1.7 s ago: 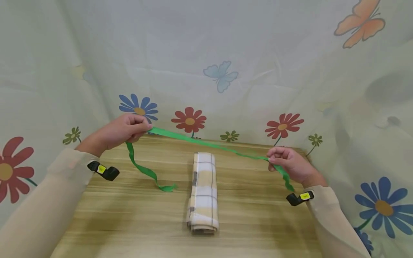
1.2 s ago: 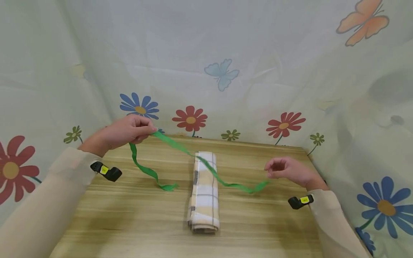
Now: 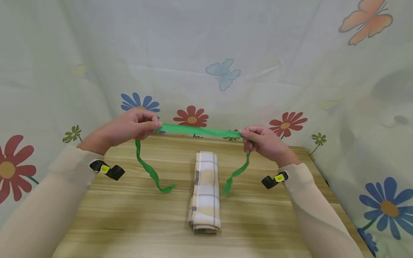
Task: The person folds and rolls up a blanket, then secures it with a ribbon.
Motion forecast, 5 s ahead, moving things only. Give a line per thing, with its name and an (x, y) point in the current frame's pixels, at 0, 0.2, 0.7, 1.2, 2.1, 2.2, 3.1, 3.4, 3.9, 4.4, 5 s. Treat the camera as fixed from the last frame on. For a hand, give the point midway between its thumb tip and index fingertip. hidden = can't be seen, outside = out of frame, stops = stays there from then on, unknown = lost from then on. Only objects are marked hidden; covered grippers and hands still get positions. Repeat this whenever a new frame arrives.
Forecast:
green ribbon: (190, 130) (190, 126) (191, 132) (201, 138) (195, 155) stops
left hand: (155, 130) (147, 126) (136, 128) (126, 133) (136, 144) (136, 146) (125, 145) (123, 148) (115, 148) (125, 143) (186, 179)
right hand: (240, 139) (253, 136) (269, 141) (283, 145) (276, 155) (275, 156) (279, 160) (280, 160) (281, 162) (278, 149) (220, 176)

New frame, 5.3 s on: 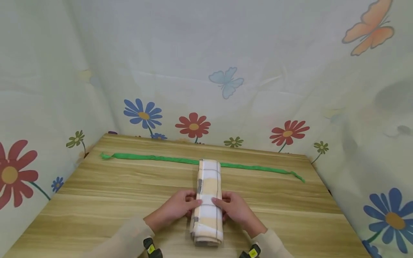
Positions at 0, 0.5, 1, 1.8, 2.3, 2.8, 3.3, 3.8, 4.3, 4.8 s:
green ribbon: (197, 163) (197, 163) (197, 163) (197, 163) (201, 163) (201, 164) (200, 173) (200, 188) stops
rolled plaid blanket: (208, 201) (212, 167) (213, 166) (213, 166) (213, 166) (213, 167) (213, 176) (214, 191) stops
left hand: (198, 195) (203, 166) (204, 165) (199, 169) (199, 167) (200, 168) (198, 178) (197, 195) (191, 183) (185, 187)
right hand: (209, 194) (215, 164) (215, 162) (216, 164) (217, 167) (218, 170) (219, 180) (221, 195) (226, 180) (227, 189)

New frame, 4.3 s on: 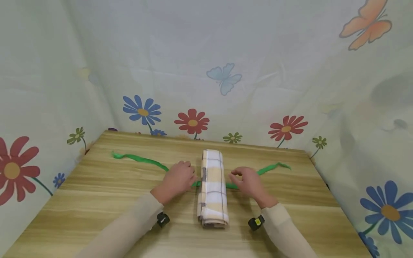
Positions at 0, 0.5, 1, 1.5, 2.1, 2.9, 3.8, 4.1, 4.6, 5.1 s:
left hand: (191, 178) (185, 182) (184, 179) (170, 175) (156, 171) (149, 169) (149, 171) (149, 172) (149, 170) (150, 168)
right hand: (224, 175) (225, 184) (229, 183) (246, 182) (267, 180) (280, 177) (290, 179) (273, 180) (278, 181) (288, 173)

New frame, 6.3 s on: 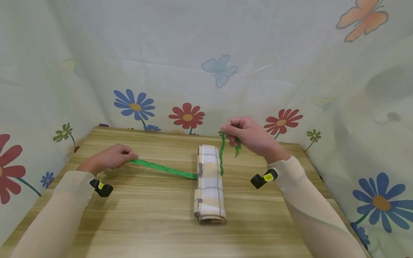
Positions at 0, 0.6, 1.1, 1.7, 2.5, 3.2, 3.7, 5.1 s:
left hand: (132, 158) (132, 162) (133, 162) (134, 163) (135, 160) (135, 156) (136, 153) (172, 154)
right hand: (220, 134) (167, 163) (146, 187) (137, 196) (127, 210) (172, 168) (150, 155) (188, 137)

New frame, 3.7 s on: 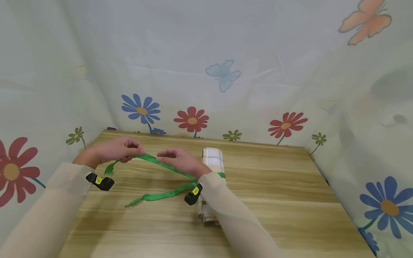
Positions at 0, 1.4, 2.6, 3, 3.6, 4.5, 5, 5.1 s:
green ribbon: (192, 181) (202, 179) (209, 173) (212, 176) (214, 177) stops
left hand: (142, 155) (177, 156) (206, 165) (210, 170) (212, 173) stops
right hand: (156, 157) (192, 139) (259, 143) (277, 174) (284, 191) (216, 170) stops

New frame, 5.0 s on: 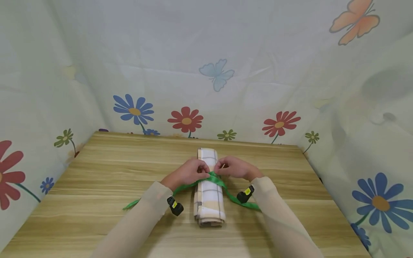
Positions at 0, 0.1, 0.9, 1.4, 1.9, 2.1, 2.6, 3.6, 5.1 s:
green ribbon: (212, 177) (212, 177) (212, 176) (212, 174) (213, 172) (212, 171) (211, 173) (212, 176) (206, 171)
left hand: (205, 174) (206, 174) (205, 172) (205, 172) (206, 173) (206, 173) (204, 172) (204, 173) (194, 177)

